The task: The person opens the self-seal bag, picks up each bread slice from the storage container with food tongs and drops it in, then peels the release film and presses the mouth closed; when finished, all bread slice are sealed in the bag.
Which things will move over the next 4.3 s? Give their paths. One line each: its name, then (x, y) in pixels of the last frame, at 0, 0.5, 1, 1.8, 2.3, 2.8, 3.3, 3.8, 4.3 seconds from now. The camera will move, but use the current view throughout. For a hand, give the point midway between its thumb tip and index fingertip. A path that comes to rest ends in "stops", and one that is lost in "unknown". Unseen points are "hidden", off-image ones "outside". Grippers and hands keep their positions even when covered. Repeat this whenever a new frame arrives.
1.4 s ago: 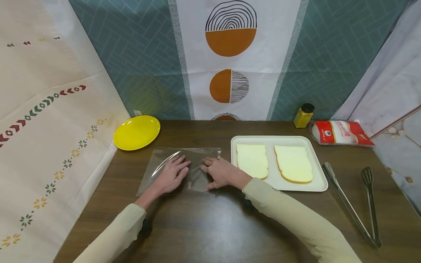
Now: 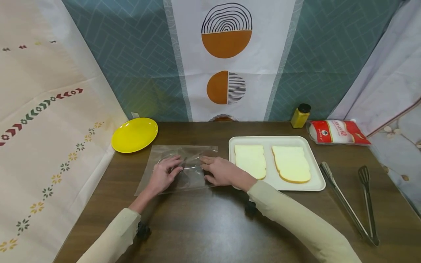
metal food tongs: (357, 202) (357, 202) (357, 202) (356, 200) (356, 199) (329, 197) (315, 198) (307, 197) (305, 196)
right hand: (201, 171) (248, 160) (351, 183) (356, 202) (356, 198) (329, 198) (315, 198) (307, 201) (304, 199)

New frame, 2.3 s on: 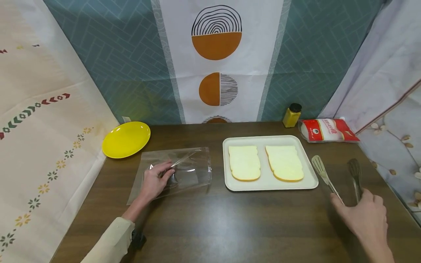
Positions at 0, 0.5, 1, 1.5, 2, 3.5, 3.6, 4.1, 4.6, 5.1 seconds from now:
metal food tongs: (347, 195) (322, 195) (308, 196) (301, 196) (299, 195) (301, 192) (298, 191) (277, 184) (262, 181) (247, 177)
white bread slice: (284, 164) (284, 164) (284, 164) (284, 164) (285, 164) (280, 157) (275, 157) (248, 163) (228, 166) (213, 171)
right hand: (347, 194) (322, 195) (308, 196) (301, 199) (298, 197) (301, 196) (298, 193) (280, 187) (262, 182) (249, 179)

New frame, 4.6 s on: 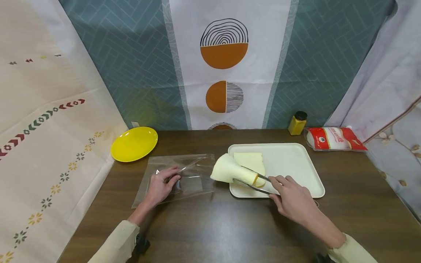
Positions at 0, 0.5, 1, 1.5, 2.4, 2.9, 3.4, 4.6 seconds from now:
metal food tongs: (267, 186) (252, 182) (241, 181) (229, 179) (220, 179) (217, 177) stops
white bread slice: (233, 171) (219, 176) (208, 177) (196, 178) (190, 178) stops
right hand: (267, 188) (254, 184) (242, 182) (229, 180) (218, 179) (216, 178) (216, 177) (212, 176)

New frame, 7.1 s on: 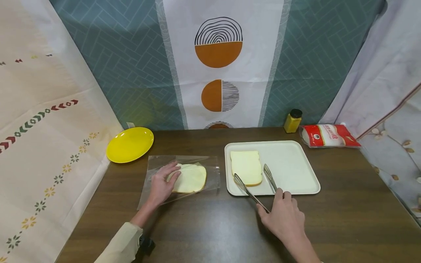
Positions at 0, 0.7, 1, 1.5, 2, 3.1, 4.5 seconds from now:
metal food tongs: (268, 200) (261, 199) (261, 199) (264, 197) (259, 196) (265, 194) (256, 195)
white bread slice: (246, 168) (246, 168) (246, 168) (249, 168) (248, 168) (248, 162) (221, 177)
right hand: (267, 202) (258, 202) (259, 201) (261, 199) (257, 200) (263, 197) (254, 197)

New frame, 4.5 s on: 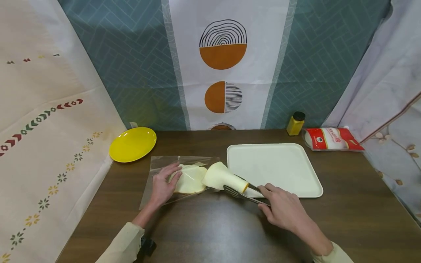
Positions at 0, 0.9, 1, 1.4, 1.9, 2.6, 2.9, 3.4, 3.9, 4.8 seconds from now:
metal food tongs: (259, 197) (247, 183) (248, 180) (241, 179) (231, 180) (220, 177) (217, 176) (215, 176) (213, 174) (235, 173)
white bread slice: (224, 178) (213, 174) (214, 172) (208, 175) (199, 177) (190, 176) (189, 175) (187, 175) (187, 175) (190, 176)
right hand: (256, 199) (247, 184) (248, 181) (242, 179) (231, 181) (218, 178) (215, 177) (212, 176) (211, 175) (234, 174)

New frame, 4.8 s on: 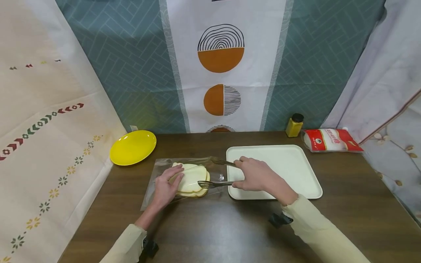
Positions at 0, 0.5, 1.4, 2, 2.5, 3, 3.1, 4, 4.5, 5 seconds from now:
metal food tongs: (233, 175) (260, 173) (345, 194) (362, 209) stops
right hand: (233, 176) (258, 173) (343, 191) (361, 212) (358, 214) (332, 198) (283, 199) (204, 195) (207, 193) (206, 191)

